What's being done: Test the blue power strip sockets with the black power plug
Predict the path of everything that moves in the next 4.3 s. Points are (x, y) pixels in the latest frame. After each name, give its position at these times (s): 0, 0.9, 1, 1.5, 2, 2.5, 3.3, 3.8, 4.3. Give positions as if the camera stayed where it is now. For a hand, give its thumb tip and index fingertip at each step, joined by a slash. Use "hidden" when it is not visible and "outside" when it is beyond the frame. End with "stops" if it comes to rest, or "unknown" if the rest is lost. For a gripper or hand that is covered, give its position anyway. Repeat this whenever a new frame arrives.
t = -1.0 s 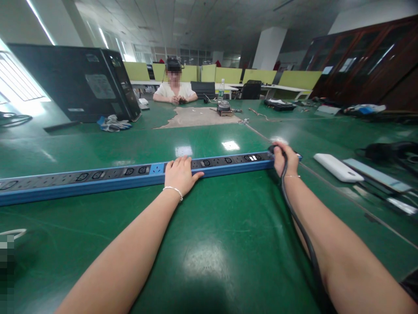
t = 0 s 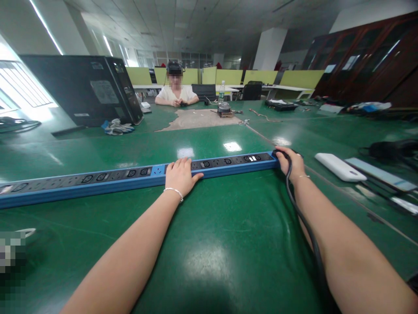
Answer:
black power plug with cord: (276, 154) (268, 156) (267, 156) (246, 153) (238, 160) (223, 152) (191, 162) (194, 163) (190, 163)
left hand: (202, 173)/(192, 160) (203, 173)/(193, 160) (202, 173)/(192, 160) (203, 173)/(192, 160) (203, 173)/(192, 160) (202, 174)/(192, 160) (190, 165)/(189, 157) (196, 170)/(189, 156) (190, 164)/(188, 157)
right hand: (277, 154)/(274, 150) (269, 154)/(266, 150) (268, 155)/(265, 150) (249, 151)/(245, 147) (238, 159)/(233, 154) (225, 150)/(222, 145) (189, 161)/(187, 155) (197, 155)/(194, 152) (189, 162)/(186, 155)

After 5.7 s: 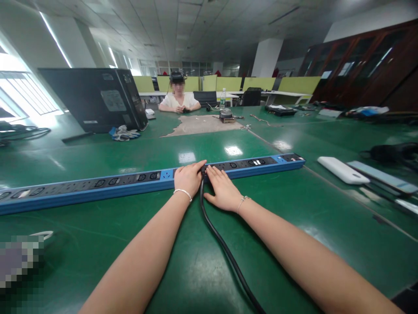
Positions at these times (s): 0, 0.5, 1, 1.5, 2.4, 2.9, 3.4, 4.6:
black power plug with cord: (204, 170) (203, 169) (202, 168) (203, 166) (203, 169) (160, 154) (160, 168) (159, 169)
left hand: (202, 170)/(205, 162) (201, 169)/(205, 162) (204, 168)/(204, 163) (205, 168)/(206, 162) (204, 168)/(205, 162) (164, 155)/(158, 148) (163, 171)/(162, 162) (163, 169)/(162, 162)
right hand: (204, 195)/(205, 169) (198, 219)/(189, 222) (202, 235)/(199, 229) (226, 172)/(210, 190) (229, 189)/(224, 171) (233, 180)/(226, 167) unknown

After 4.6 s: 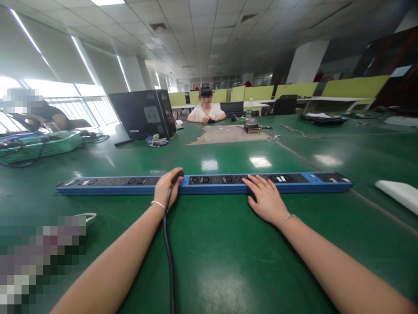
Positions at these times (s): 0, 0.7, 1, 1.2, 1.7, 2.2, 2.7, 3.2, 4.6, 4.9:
black power plug with cord: (178, 175) (149, 175) (148, 175) (148, 176) (152, 179) (165, 172) (180, 175) (181, 175) (212, 174) (217, 174)
left hand: (181, 175)/(181, 168) (152, 178)/(153, 170) (150, 177)/(150, 170) (150, 179)/(151, 171) (153, 183)/(154, 175) (165, 175)/(166, 166) (183, 178)/(184, 169) (183, 178)/(184, 170) (214, 177)/(215, 168) (221, 177)/(221, 170)

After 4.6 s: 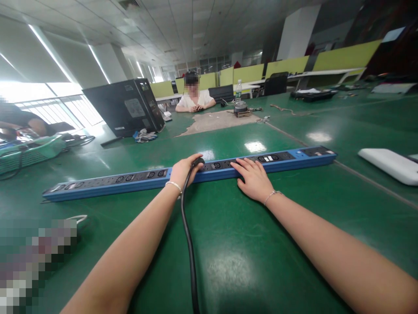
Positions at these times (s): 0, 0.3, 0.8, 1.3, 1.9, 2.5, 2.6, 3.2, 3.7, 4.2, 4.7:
black power plug with cord: (199, 162) (204, 162) (204, 165) (203, 169) (222, 141) (253, 156) (252, 156) (251, 159) (282, 145) (288, 152) (288, 152)
left hand: (201, 165)/(201, 156) (207, 164)/(208, 157) (210, 166)/(208, 160) (201, 171)/(203, 159) (211, 177)/(202, 162) stops
right hand: (240, 178)/(231, 164) (239, 178)/(231, 164) (240, 178)/(231, 164) (202, 173)/(199, 159) (223, 143)/(219, 132) (253, 155)/(249, 149) (253, 156)/(248, 149) (251, 160)/(245, 154) (285, 145)/(286, 136) (288, 151)/(285, 146) (289, 151)/(286, 146)

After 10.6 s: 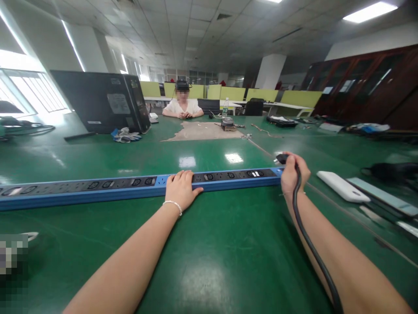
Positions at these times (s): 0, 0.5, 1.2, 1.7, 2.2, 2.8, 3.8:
black power plug with cord: (282, 159) (241, 170) (239, 173) (222, 173) (195, 174) (198, 178) (173, 160)
left hand: (200, 188)/(193, 175) (200, 188)/(194, 175) (199, 188)/(193, 175) (200, 188)/(193, 175) (197, 186)/(190, 172) (194, 181)/(200, 166) (175, 162)/(174, 154)
right hand: (283, 161)/(276, 157) (243, 167)/(238, 165) (241, 172)/(237, 167) (225, 169)/(221, 166) (197, 169)/(192, 167) (198, 180)/(194, 170) (207, 189)/(202, 174)

